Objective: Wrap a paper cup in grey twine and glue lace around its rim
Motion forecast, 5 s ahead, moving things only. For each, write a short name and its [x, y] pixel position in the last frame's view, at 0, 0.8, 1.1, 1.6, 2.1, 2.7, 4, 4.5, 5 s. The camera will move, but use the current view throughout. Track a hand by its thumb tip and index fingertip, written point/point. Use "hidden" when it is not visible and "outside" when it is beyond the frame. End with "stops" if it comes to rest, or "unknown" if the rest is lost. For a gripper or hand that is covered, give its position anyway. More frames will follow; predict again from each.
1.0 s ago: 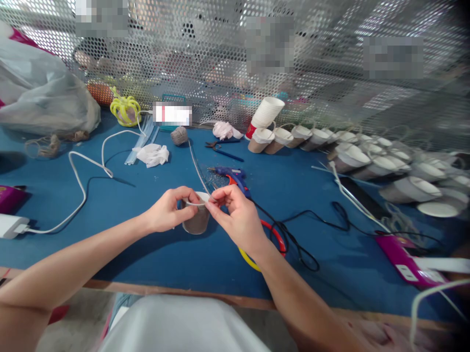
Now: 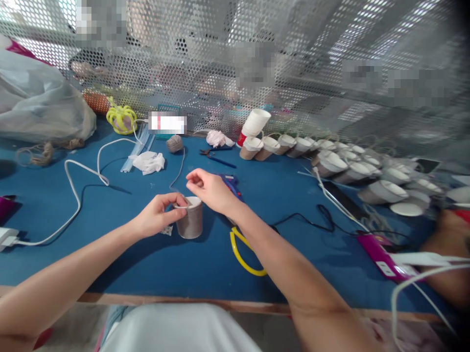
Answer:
twine-wrapped paper cup: [190, 219] [191, 211] [189, 205] stops
blue hot glue gun: [229, 182] [240, 173] [232, 196] [224, 205] [223, 206] [223, 207] [228, 197] stops
left hand: [188, 209]/[184, 213] [189, 202]/[183, 207] [187, 197]/[182, 202] [187, 197]/[181, 201] [187, 197]/[182, 201] [187, 197]/[183, 202] [184, 197]/[180, 201] stops
right hand: [190, 184]/[190, 181] [230, 186]/[232, 187] [223, 209]/[224, 214] [216, 217]/[217, 217] [215, 218]/[222, 224] [215, 218]/[220, 223] [220, 209]/[230, 226] [219, 210]/[232, 228] [219, 211]/[236, 230]

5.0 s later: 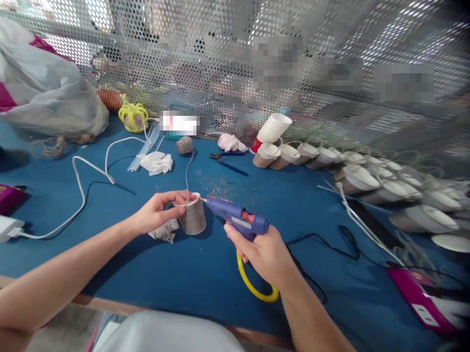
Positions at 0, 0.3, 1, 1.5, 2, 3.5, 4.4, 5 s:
blue hot glue gun: [237, 215] [237, 216] [236, 220] [232, 223] [238, 217] [232, 224] [239, 217] [238, 211]
right hand: [226, 225]/[243, 249] [225, 227]/[242, 249] [224, 230]/[241, 252] [222, 232]/[237, 254] [226, 226]/[235, 245] [221, 234]/[233, 252] [227, 226]/[236, 246] [227, 220]/[236, 241]

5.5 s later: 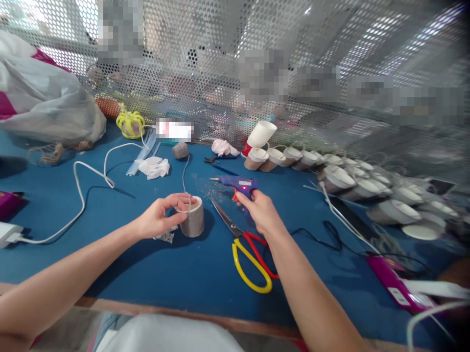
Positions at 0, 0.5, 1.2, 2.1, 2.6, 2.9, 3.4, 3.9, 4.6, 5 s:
twine-wrapped paper cup: [192, 218] [193, 221] [192, 223] [194, 234] [193, 238] [191, 238] [193, 234] [191, 229] stops
blue hot glue gun: [240, 184] [230, 192] stops
grey twine strand: [184, 183] [182, 185] [211, 188] [213, 194] [211, 196] [209, 198] [209, 199] [200, 194] stops
left hand: [187, 214]/[184, 217] [189, 223]/[188, 226] [189, 213]/[188, 218] [191, 217]/[187, 220] [188, 219]/[185, 223] [187, 218]/[186, 221] [186, 215]/[187, 217] [195, 227]/[195, 216] [194, 221]/[190, 224] [193, 223]/[190, 224]
right hand: [234, 191]/[234, 194] [210, 189]/[211, 198] [214, 200]/[217, 203] [216, 208]/[216, 211] [212, 212]/[214, 217] [213, 215]/[217, 220] [211, 216]/[217, 220] [204, 216]/[209, 222] [201, 218]/[204, 223] [202, 218]/[206, 223]

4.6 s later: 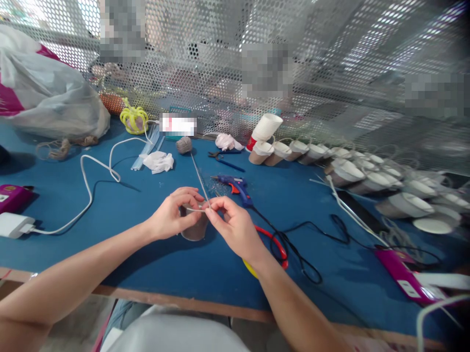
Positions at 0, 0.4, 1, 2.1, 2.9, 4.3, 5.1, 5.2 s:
twine-wrapped paper cup: [194, 223] [194, 223] [192, 224] [197, 206] stops
blue hot glue gun: [235, 184] [235, 184] [235, 184] [241, 195] [234, 210] stops
grey twine strand: [203, 188] [203, 189] [202, 189] [193, 171] stops
left hand: [200, 213]/[196, 216] [200, 215]/[196, 216] [198, 216]/[195, 217] [194, 199]/[187, 201] stops
right hand: [207, 210]/[210, 215] [208, 210]/[212, 215] [207, 211]/[210, 213] [232, 206]/[231, 206] [225, 221]/[227, 225] [226, 218]/[233, 230] stops

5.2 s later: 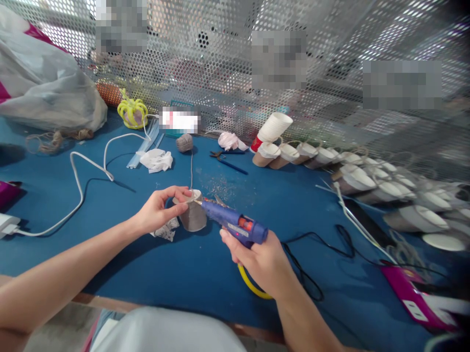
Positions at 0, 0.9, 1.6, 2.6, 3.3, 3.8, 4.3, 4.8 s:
twine-wrapped paper cup: [192, 212] [193, 212] [192, 213] [191, 213] [194, 218] [195, 215] [191, 225] [193, 233]
blue hot glue gun: [234, 222] [238, 214] [232, 223] [239, 208] [237, 186] [245, 191] stops
grey twine strand: [192, 176] [192, 176] [192, 176] [191, 176] [191, 178] [204, 175] [223, 186] [214, 191]
left hand: [190, 204]/[182, 209] [189, 205]/[181, 208] [188, 205]/[181, 209] [188, 205]/[181, 209] [190, 216]/[184, 219] [190, 217]/[185, 220] [190, 208]/[184, 212] [190, 213]/[184, 217]
right hand: [222, 231]/[231, 247] [227, 224]/[235, 245] [220, 233]/[230, 251] [227, 217]/[230, 227] [233, 185]/[231, 193] [199, 181]/[200, 189] [235, 197]/[234, 207] [230, 201]/[230, 213]

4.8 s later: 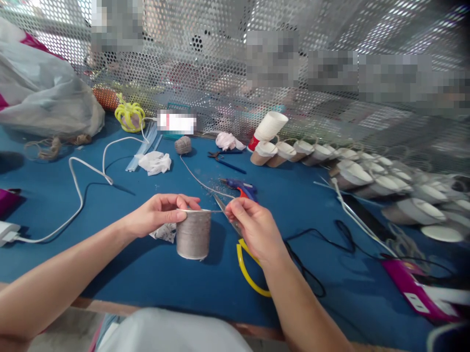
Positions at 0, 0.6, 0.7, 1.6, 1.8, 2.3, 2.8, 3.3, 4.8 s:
twine-wrapped paper cup: [193, 234] [196, 239] [196, 236] [193, 224] [191, 225] stops
grey twine strand: [213, 191] [213, 190] [213, 190] [209, 192] [207, 194] [206, 195] [206, 195] [205, 195] [193, 191]
left hand: [189, 214]/[184, 218] [186, 214]/[181, 217] [185, 212]/[183, 214] [191, 215]/[201, 199] [194, 215]/[198, 204] [192, 212]/[190, 212] [193, 214]/[190, 214] stops
right hand: [228, 200]/[229, 212] [228, 203]/[228, 217] [228, 203]/[228, 217] [215, 207]/[212, 214] [213, 209]/[212, 216] [213, 211]/[214, 217] [211, 212]/[217, 220] [207, 217]/[216, 222] [204, 216]/[210, 222]

